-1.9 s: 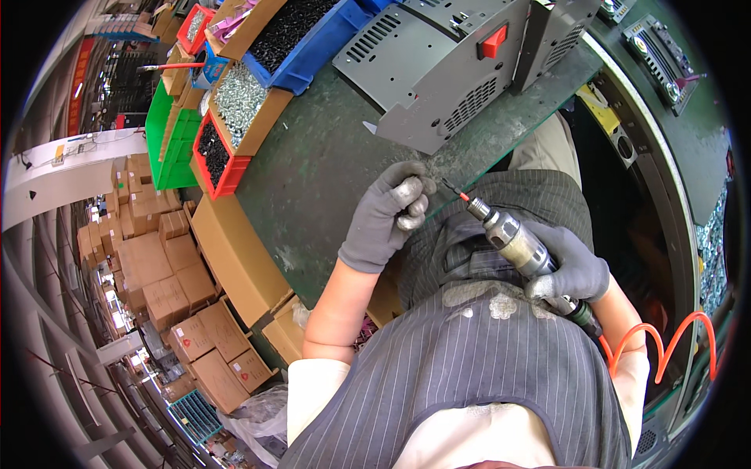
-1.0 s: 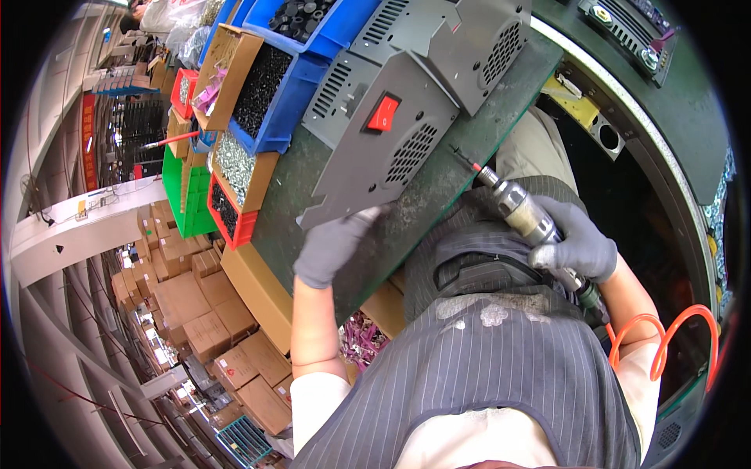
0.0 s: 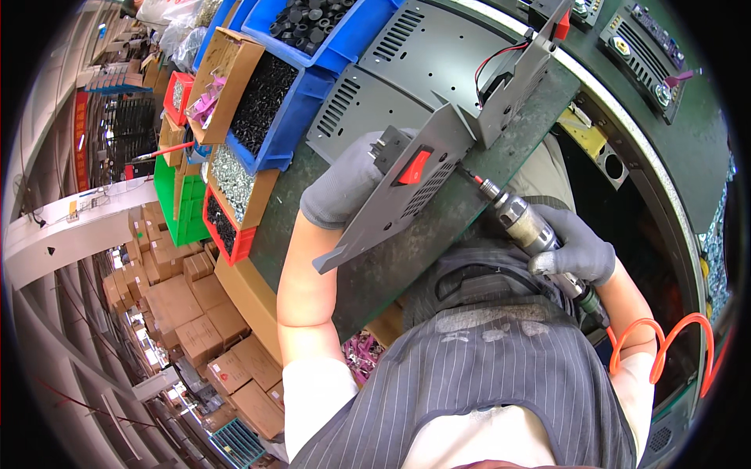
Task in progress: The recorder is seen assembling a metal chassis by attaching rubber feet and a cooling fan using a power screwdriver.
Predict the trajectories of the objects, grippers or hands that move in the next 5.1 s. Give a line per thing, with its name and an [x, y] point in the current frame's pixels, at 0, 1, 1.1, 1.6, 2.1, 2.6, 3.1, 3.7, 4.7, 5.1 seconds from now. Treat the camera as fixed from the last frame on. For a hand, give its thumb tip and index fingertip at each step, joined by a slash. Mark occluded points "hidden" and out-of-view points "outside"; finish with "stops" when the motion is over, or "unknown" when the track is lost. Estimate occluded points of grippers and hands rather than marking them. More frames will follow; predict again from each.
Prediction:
pneumatic screwdriver with orange hose: [528, 229] [624, 259] [647, 257] [649, 190] [637, 198] stops
grey L-shaped metal chassis with fan: [393, 164] [394, 161] [394, 161] [394, 161] [393, 152] [304, 290] [299, 308] [314, 260] [317, 272] [311, 275]
grey L-shaped metal chassis with fan: [475, 68] [475, 68] [475, 68] [475, 68] [475, 68] [445, 22] [391, 104] [438, 101] stops
vented front panel with pink strip: [645, 59] [645, 59] [645, 59] [645, 59] [645, 59] [645, 59] [645, 59] [645, 59] [312, 144] [281, 176]
left hand: [425, 173]/[436, 152] [272, 91]/[256, 80] [272, 91]/[255, 80] [307, 143]/[268, 124] [400, 226]/[367, 194] [237, 305]/[243, 271] [263, 331]/[236, 316] [311, 284]/[295, 267] [308, 302]/[294, 283] [305, 299]/[290, 283]
right hand: [534, 273]/[518, 223] [622, 292]/[620, 259] [644, 264]/[639, 251] [659, 177]/[637, 176] [579, 97]/[579, 64] [486, 0]/outside [320, 146]/[294, 101] [686, 94]/[682, 92] [502, 39]/outside [311, 187]/[289, 161]

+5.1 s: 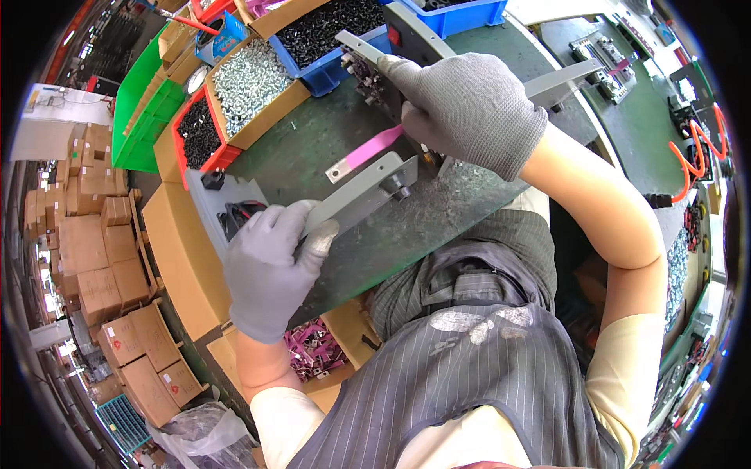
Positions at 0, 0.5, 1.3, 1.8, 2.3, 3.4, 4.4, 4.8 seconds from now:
pneumatic screwdriver with orange hose: [655, 200] [655, 200] [655, 200] [655, 200] [655, 200] [655, 200] [611, 199] [617, 205]
grey L-shaped metal chassis with fan: [323, 213] [329, 195] [322, 210] stops
grey L-shaped metal chassis with fan: [428, 49] [428, 49] [500, 102] [512, 100] [512, 98] [490, 108] stops
vented front panel with pink strip: [604, 64] [604, 64] [604, 64] [599, 52] [556, 38] [532, 33] stops
left hand: [342, 227]/[314, 206] [384, 188]/[340, 140] [516, 102]/[507, 71] [533, 103]/[516, 83] [528, 106]/[513, 85] outside [210, 141]/[202, 143] [182, 140]/[185, 129]
right hand: [424, 98]/[401, 66] [423, 81]/[423, 51] [632, 97]/[626, 100] [625, 41]/[624, 33] [578, 47]/[564, 42] [600, 75]/[585, 79] [623, 217]/[612, 195] [624, 213]/[606, 199]

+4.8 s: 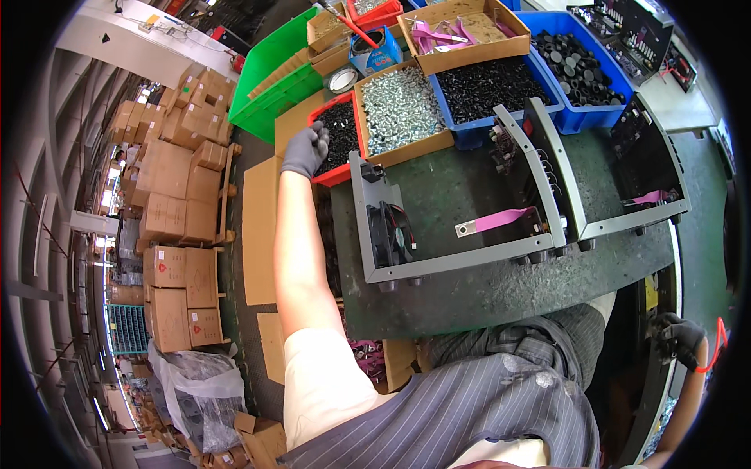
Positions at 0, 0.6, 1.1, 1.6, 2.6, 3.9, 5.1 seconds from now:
pneumatic screwdriver with orange hose: [663, 334] [665, 355] [622, 332] [662, 347] [661, 344] [684, 307] [651, 346]
grey L-shaped metal chassis with fan: [601, 220] [601, 220] [601, 220] [601, 220] [601, 220] [608, 225] [619, 214]
left hand: [315, 131]/[320, 122] [293, 108]/[302, 100] [578, 292]/[589, 295] [633, 241]/[645, 253] [651, 270]/[644, 276] [644, 223]/[641, 200] [622, 253]/[632, 256]
right hand: [669, 338]/[660, 321] [661, 397]/[671, 355] [620, 345]/[594, 330] [648, 383]/[634, 329] [655, 372]/[635, 335] [658, 322]/[655, 290] [634, 384]/[627, 329]

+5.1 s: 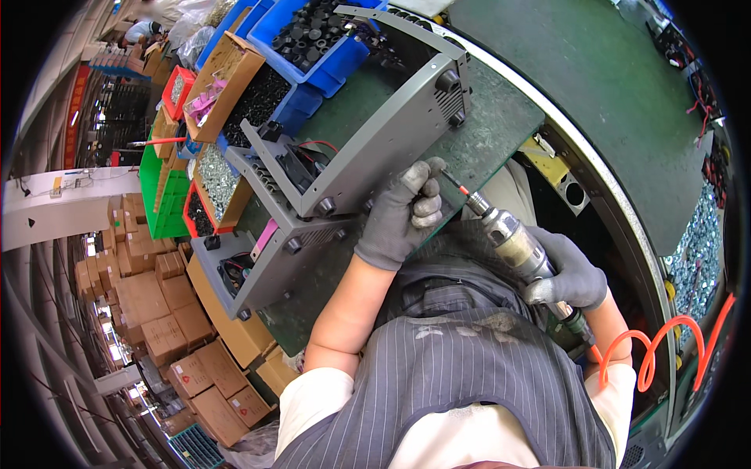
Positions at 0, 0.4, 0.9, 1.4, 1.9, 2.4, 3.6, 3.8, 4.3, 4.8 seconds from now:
pneumatic screwdriver with orange hose: [521, 251] [520, 256] [525, 248] [560, 184] [553, 165] [557, 165] [524, 252] [526, 253] [529, 247] [538, 199]
grey L-shaped metal chassis with fan: [370, 147] [370, 147] [370, 147] [370, 147] [336, 149] [327, 164] [369, 145] stops
left hand: [419, 169]/[442, 161] [434, 170]/[449, 171] [458, 164]/[462, 166] [482, 149]/[475, 143] [425, 70]/[403, 90] [427, 75]/[415, 76] unknown
right hand: [532, 303]/[505, 234] [530, 307]/[505, 245] [528, 303]/[525, 232] [575, 236]/[538, 170] [571, 211]/[532, 154] [562, 206]/[536, 154] [534, 303]/[506, 236] [536, 301]/[507, 237] [532, 296]/[518, 215] [537, 240]/[535, 162]

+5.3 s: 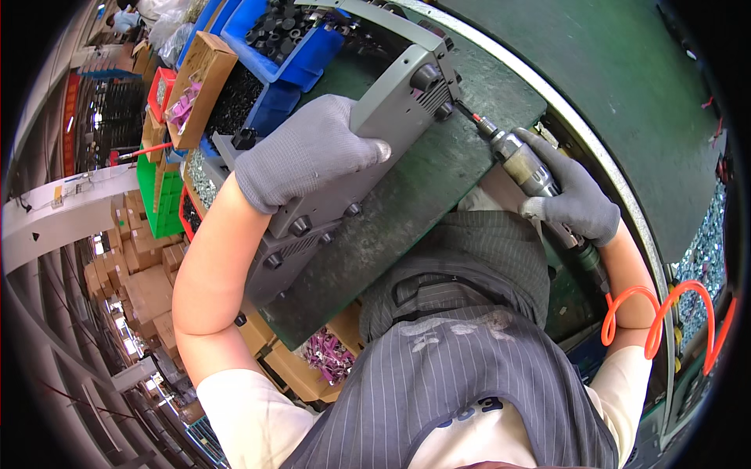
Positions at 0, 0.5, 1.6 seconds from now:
pneumatic screwdriver with orange hose: [532, 175] [529, 176] [517, 232]
grey L-shaped metal chassis with fan: [358, 158] [355, 164] [404, 130]
vented front panel with pink strip: [373, 23] [373, 23] outside
left hand: [386, 151]/[373, 141] [381, 154]/[373, 141] [424, 111]/[379, 94]
right hand: [530, 214]/[523, 135] [524, 209]/[520, 126] [518, 271]/[503, 225]

